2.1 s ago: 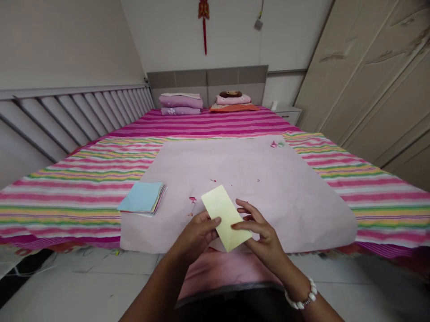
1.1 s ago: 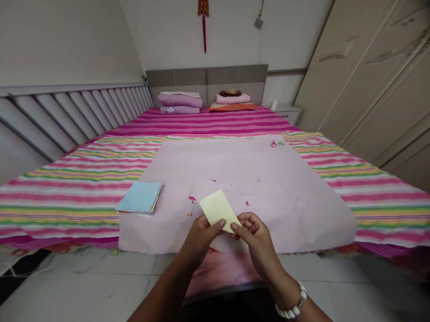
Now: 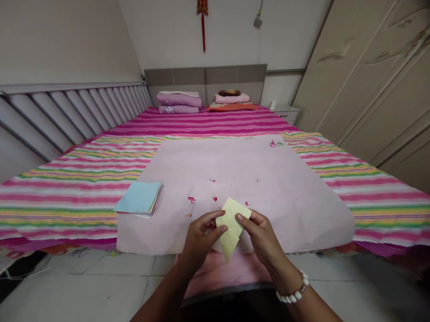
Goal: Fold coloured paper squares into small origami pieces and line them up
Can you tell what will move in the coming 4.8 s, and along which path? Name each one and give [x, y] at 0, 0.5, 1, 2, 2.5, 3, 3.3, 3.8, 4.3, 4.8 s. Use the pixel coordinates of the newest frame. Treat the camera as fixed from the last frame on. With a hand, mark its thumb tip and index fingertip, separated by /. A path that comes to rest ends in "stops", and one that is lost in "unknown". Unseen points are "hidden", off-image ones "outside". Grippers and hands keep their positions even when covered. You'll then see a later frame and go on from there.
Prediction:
yellow origami paper: [232, 224] [232, 227] [232, 231] [232, 224] [233, 234] [233, 235] [233, 235] [233, 236] [233, 237] [232, 228]
left hand: [226, 227]/[224, 212] [228, 224]/[226, 224] [229, 223]/[227, 226] [224, 221]/[219, 230] [225, 228]/[219, 238] [225, 227]/[219, 238] [224, 228]/[219, 238] [227, 229]/[221, 239] [226, 228]/[220, 239] [226, 220]/[225, 224]
right hand: [237, 215]/[232, 212] [238, 218]/[240, 201] [226, 229]/[230, 228] [230, 219]/[237, 230] [236, 211]/[238, 227] [236, 212]/[237, 226] [236, 217]/[234, 221] [237, 212]/[232, 210] [238, 215]/[233, 209] [229, 223]/[231, 227]

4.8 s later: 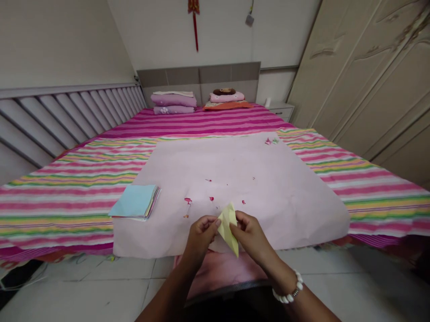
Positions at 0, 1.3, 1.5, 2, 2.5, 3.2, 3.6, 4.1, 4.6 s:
yellow origami paper: [228, 228] [230, 228] [226, 222] [230, 221] [230, 215] stops
left hand: [222, 220]/[221, 224] [226, 224]/[228, 215] [223, 218]/[221, 212] [225, 221]/[219, 207] [231, 226]/[227, 218] [228, 228]/[227, 222] [225, 223]/[223, 213] [222, 219]/[221, 206] [226, 225]/[227, 217]
right hand: [225, 223]/[227, 227] [236, 222]/[229, 219] [240, 210]/[232, 204] [233, 215]/[235, 216] [230, 217]/[232, 221] [229, 222]/[229, 222] [227, 223]/[228, 224] [227, 223]/[228, 223] [231, 219]/[233, 196]

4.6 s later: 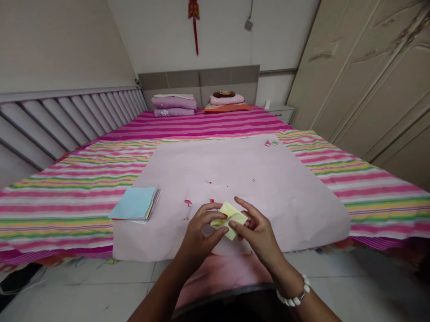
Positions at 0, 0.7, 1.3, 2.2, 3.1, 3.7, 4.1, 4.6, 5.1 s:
left hand: [225, 228]/[227, 220] [221, 225]/[218, 207] [225, 230]/[219, 213] [223, 224]/[226, 225] [219, 217]/[208, 199] [226, 227]/[229, 217] [221, 223]/[218, 215] [225, 226]/[228, 216] [223, 223]/[225, 216]
right hand: [231, 221]/[233, 199] [233, 224]/[232, 222] [231, 226]/[230, 223] [236, 223]/[229, 218] [228, 220]/[233, 224] [227, 222]/[230, 212] [229, 219]/[234, 198] [228, 223]/[229, 205] [229, 221]/[224, 216]

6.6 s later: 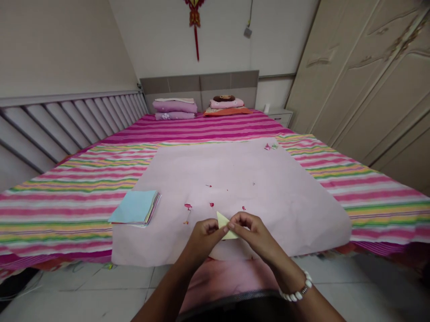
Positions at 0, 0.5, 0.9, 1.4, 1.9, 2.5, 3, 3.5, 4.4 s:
yellow origami paper: [226, 228] [231, 219] [228, 218] [231, 228] [230, 231] [231, 228] [230, 227] [228, 226] [229, 220]
left hand: [230, 226]/[226, 235] [231, 224]/[228, 233] [230, 222]/[229, 230] [226, 228]/[224, 235] [223, 225]/[223, 234] [224, 224]/[223, 233] [224, 222]/[223, 231] [224, 219]/[223, 226] [229, 224]/[231, 222]
right hand: [229, 221]/[232, 230] [235, 214]/[238, 223] [234, 214]/[236, 224] [229, 217]/[234, 223] [236, 209]/[235, 221] [233, 217]/[231, 219] [232, 220]/[233, 223] [230, 229]/[228, 224] [231, 222]/[224, 225]

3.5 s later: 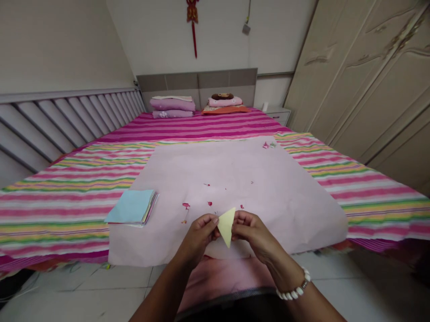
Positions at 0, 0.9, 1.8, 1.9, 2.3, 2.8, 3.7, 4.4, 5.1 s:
left hand: [222, 218]/[221, 225] [227, 223]/[229, 220] [220, 220]/[223, 221] [222, 221]/[221, 221] [222, 221]/[214, 214] [226, 228]/[222, 224] [218, 218]/[217, 225] [220, 214]/[214, 225] [220, 221]/[220, 225]
right hand: [228, 228]/[226, 223] [229, 220]/[222, 224] [231, 228]/[223, 223] [229, 231]/[222, 223] [224, 223]/[226, 213] [227, 224]/[231, 222] [231, 214]/[223, 218] [224, 225]/[226, 207] [227, 223]/[228, 227]

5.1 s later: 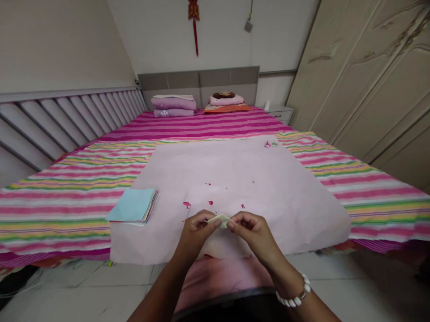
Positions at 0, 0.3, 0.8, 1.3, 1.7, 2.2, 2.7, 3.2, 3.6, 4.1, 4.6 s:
yellow origami paper: [222, 220] [223, 223] [227, 223] [226, 225] [227, 228] [224, 220] [228, 226] [226, 222] [226, 225] [227, 230] [227, 233]
left hand: [221, 221]/[221, 224] [224, 224]/[225, 222] [227, 223]/[227, 227] [230, 225]/[232, 229] [231, 227]/[234, 230] [225, 220]/[225, 233] [227, 225]/[224, 240] [222, 221]/[217, 238] [227, 231]/[225, 242] [224, 227]/[222, 221] [229, 235]/[224, 230]
right hand: [228, 222]/[229, 226] [230, 221]/[229, 228] [231, 223]/[233, 231] [233, 211]/[236, 224] [230, 216]/[238, 227] [226, 221]/[238, 235] [232, 214]/[241, 232] [238, 209]/[233, 223] [231, 222]/[233, 224] [231, 224]/[231, 215] [228, 226]/[231, 224]

